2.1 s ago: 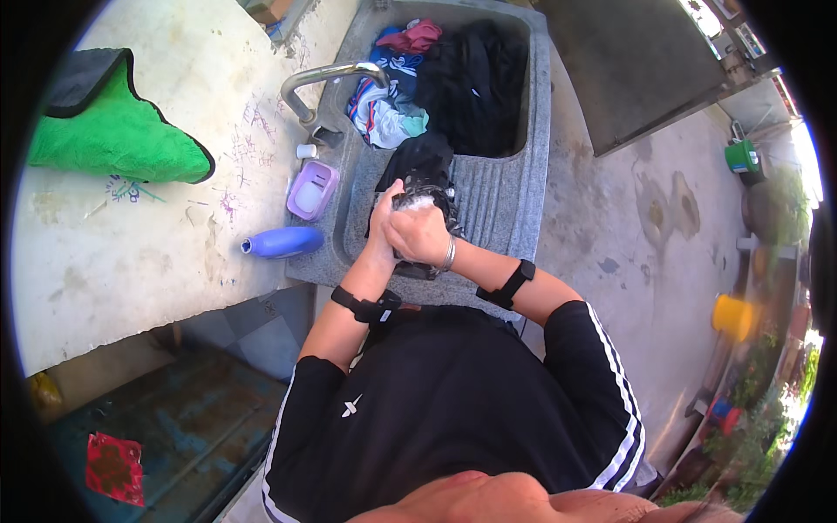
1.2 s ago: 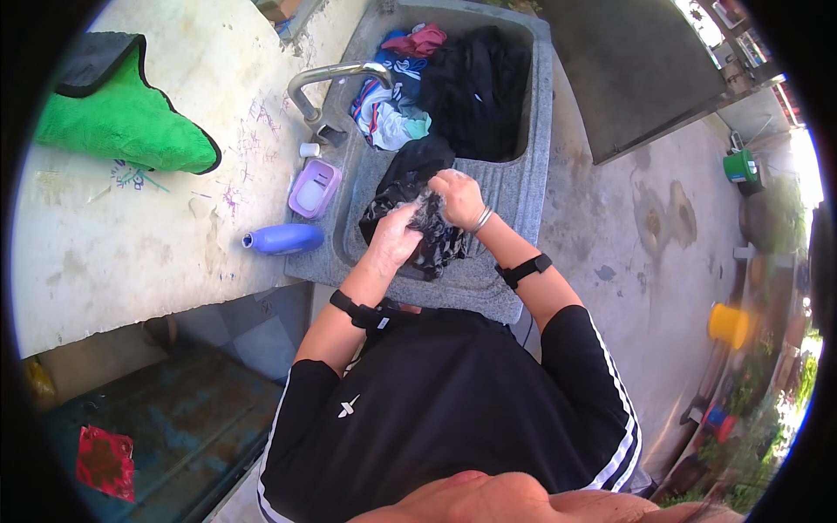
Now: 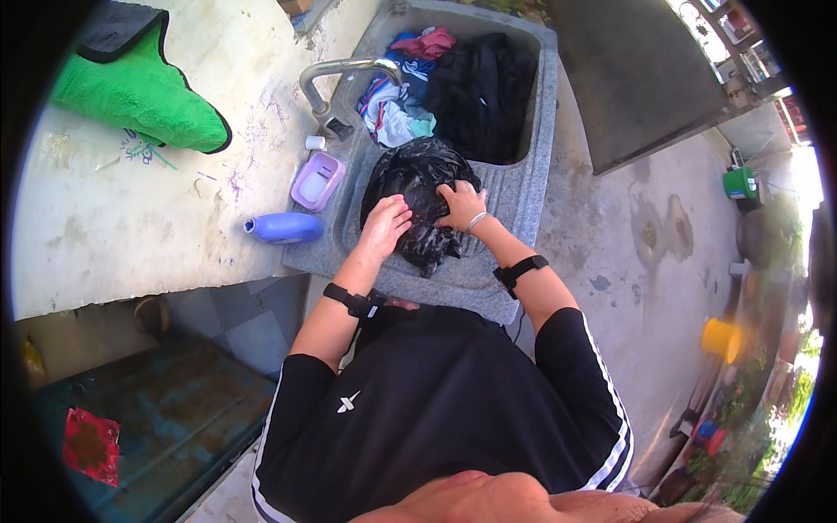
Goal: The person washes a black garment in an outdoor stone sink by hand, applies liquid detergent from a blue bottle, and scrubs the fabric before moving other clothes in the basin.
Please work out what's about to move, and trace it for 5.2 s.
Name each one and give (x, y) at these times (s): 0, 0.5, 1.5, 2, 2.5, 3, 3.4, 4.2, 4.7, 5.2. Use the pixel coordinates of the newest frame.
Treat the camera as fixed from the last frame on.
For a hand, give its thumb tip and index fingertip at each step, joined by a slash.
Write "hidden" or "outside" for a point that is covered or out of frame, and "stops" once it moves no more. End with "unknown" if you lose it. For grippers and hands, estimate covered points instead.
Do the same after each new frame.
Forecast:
wet soapy black garment: (422, 196) (433, 183) (447, 220) (456, 237) (461, 226) (459, 227) (461, 225) (470, 226) (471, 234) (468, 237)
left hand: (400, 201)/(400, 196) (420, 201)/(405, 188) (450, 214)/(414, 174) (453, 211)/(449, 201) (467, 221)/(462, 202) (457, 210)/(452, 196) (458, 220)/(453, 187) (451, 246)/(456, 211) (449, 246)/(450, 210) (444, 250)/(448, 217)
right hand: (442, 218)/(442, 188) (466, 180)/(461, 164) (450, 183)/(456, 156) (462, 197)/(472, 177) (466, 207)/(473, 189) (463, 209)/(469, 190) (449, 187)/(473, 166) (476, 247)/(472, 223) (469, 249)/(473, 222) (479, 240)/(481, 211)

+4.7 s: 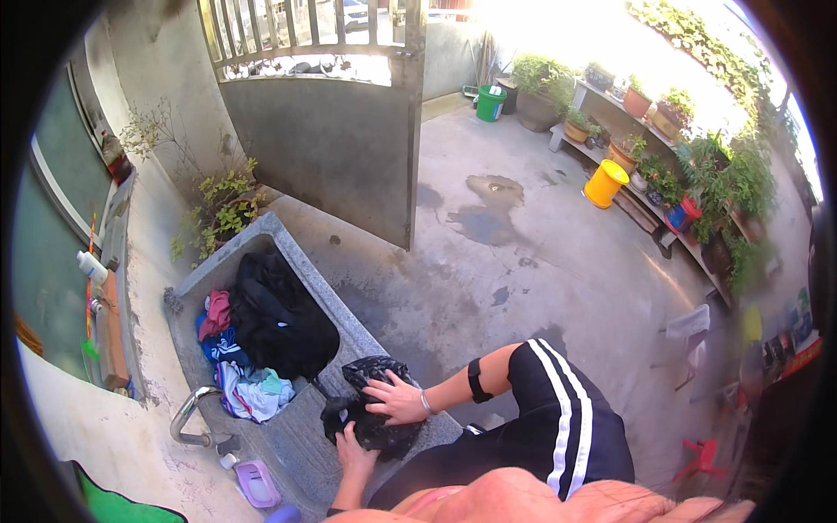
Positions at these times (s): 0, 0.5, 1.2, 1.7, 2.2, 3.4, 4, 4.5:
wet soapy black garment: (373, 413) (374, 416) (370, 414) (376, 418) (368, 412) (362, 417) (344, 408) (297, 421)
left hand: (372, 434)/(343, 415) (374, 438)/(349, 418) (355, 413)/(332, 400) (362, 411)/(338, 399) (353, 411)/(335, 402) (380, 436)/(354, 418) (316, 419)/(308, 411) (224, 440)/(225, 421)
right hand: (383, 422)/(363, 406) (380, 411)/(359, 395) (347, 402)/(331, 384) (357, 403)/(349, 391) (356, 400)/(341, 387) (389, 419)/(349, 405) (338, 364)/(339, 348) (359, 409)/(326, 370)

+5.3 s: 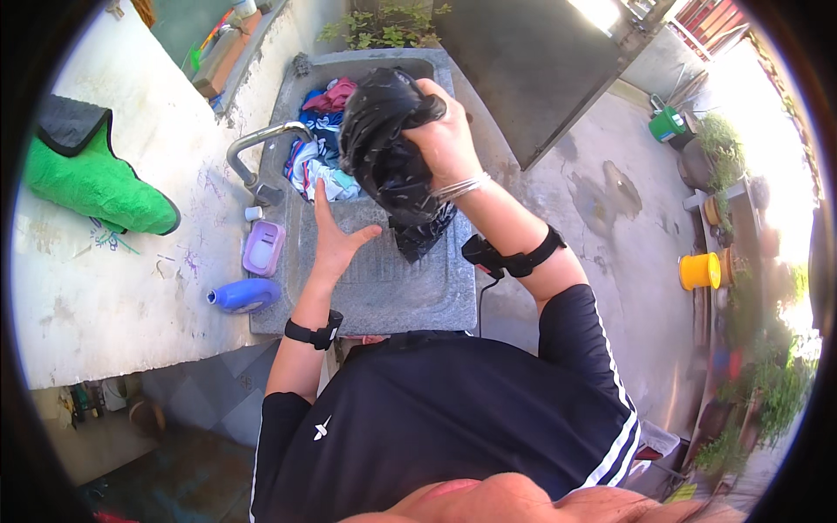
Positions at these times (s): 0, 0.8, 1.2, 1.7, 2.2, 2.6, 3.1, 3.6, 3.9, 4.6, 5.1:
wet soapy black garment: (395, 154) (388, 230) (391, 229) (391, 229) (390, 229) (389, 230) (398, 225) (402, 215) (397, 218) (406, 231) (395, 250)
left hand: (373, 225)/(316, 183) (361, 247)/(346, 225) (363, 244)/(351, 223) (360, 246)/(351, 226) (358, 245)/(348, 225) (352, 238)/(334, 223) (374, 227)/(355, 219) (404, 246)/(393, 226) (401, 227)/(378, 209) (397, 232)/(385, 211) (390, 252)/(381, 241)
right hand: (392, 122)/(398, 99) (638, 287)/(642, 314) (681, 342)/(682, 414) (669, 322)/(669, 402) (657, 328)/(670, 391) (649, 316)/(665, 380) (463, 196)/(463, 181) (402, 237)/(414, 221) (400, 201)/(406, 188) (404, 206)/(406, 185) (389, 232)/(398, 215)

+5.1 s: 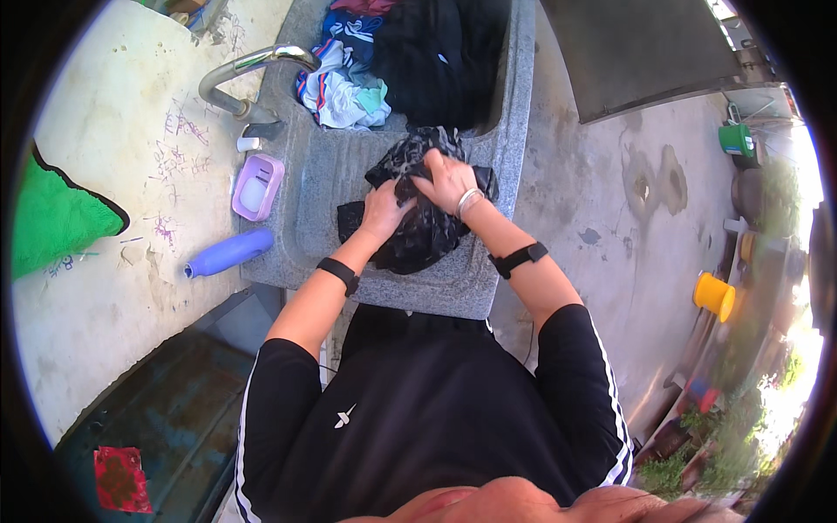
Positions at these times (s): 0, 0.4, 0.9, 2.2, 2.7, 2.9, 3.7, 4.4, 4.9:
wet soapy black garment: (418, 205) (421, 227) (427, 233) (420, 201) (422, 209) (423, 209) (428, 206) (390, 180) (376, 182)
left hand: (413, 204)/(405, 188) (422, 261)/(412, 215) (429, 264)/(418, 211) (419, 205)/(404, 171) (410, 210)/(403, 179) (411, 241)/(410, 197) (418, 217)/(405, 191) (385, 201)/(395, 201) (410, 161)/(423, 168)
right hand: (416, 184)/(431, 164) (432, 253)/(439, 232) (433, 259)/(442, 233) (424, 180)/(442, 151) (436, 206)/(433, 182) (451, 238)/(433, 202) (444, 200)/(437, 181) (472, 179)/(487, 150) (409, 200)/(413, 179)

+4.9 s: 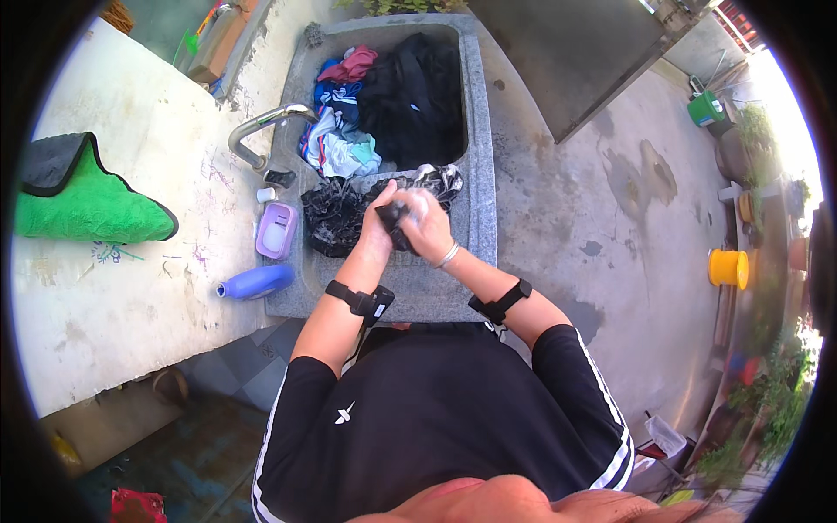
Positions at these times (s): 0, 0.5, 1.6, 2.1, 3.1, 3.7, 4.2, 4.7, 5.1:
wet soapy black garment: (373, 209) (369, 217) (382, 217) (398, 230) (423, 220) (409, 226) (395, 210) (402, 220) (400, 220)
left hand: (397, 189)/(409, 193) (387, 196)/(403, 197) (423, 237)/(421, 219) (386, 184)/(406, 181) (371, 193)/(395, 192) (385, 194)/(404, 197) (363, 187)/(361, 167) (375, 202)/(401, 209) (381, 198)/(395, 202)
right hand: (401, 217)/(401, 200) (399, 196)/(409, 189) (411, 173)/(404, 188) (395, 175)/(406, 180) (414, 184)/(415, 162) (393, 190)/(403, 190) (428, 202)/(428, 174) (399, 207)/(402, 198) (377, 219)/(393, 204)

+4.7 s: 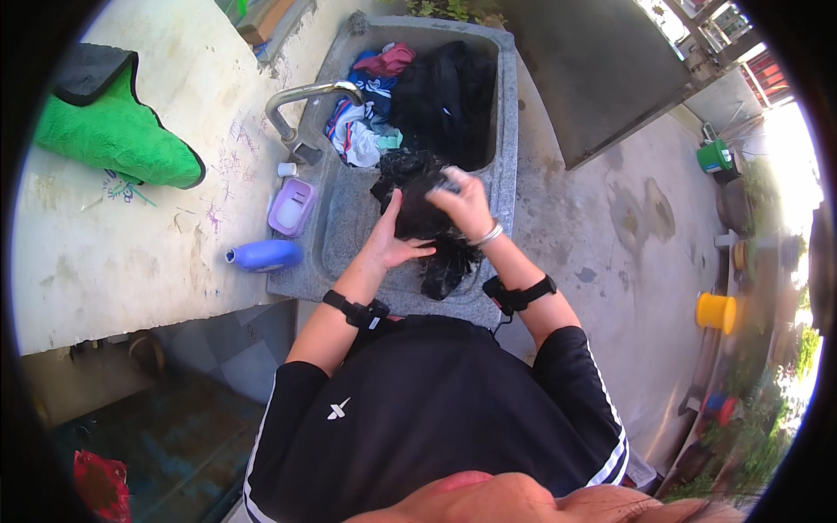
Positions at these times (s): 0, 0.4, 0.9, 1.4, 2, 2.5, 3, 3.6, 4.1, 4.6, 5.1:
wet soapy black garment: (425, 216) (422, 216) (416, 221) (431, 205) (411, 229) (419, 229) (424, 207) (425, 229) (420, 217) (426, 232) (433, 246)
left hand: (399, 194)/(422, 206) (407, 191)/(419, 197) (395, 173)/(411, 188) (345, 202)/(345, 208) (393, 215)/(405, 216) (399, 205)/(416, 205) (373, 187)/(407, 197) (413, 204)/(429, 201) (426, 237)/(406, 200) (438, 221)/(426, 205) (436, 281)/(425, 239)
right hand: (428, 202)/(431, 193) (400, 211)/(418, 198) (433, 228)/(426, 195) (513, 182)/(518, 182) (401, 234)/(409, 228) (429, 176)/(434, 174) (425, 187)/(436, 170) (439, 195)/(443, 196) (431, 213)/(439, 193) (436, 200)/(439, 175) (444, 286)/(443, 262)

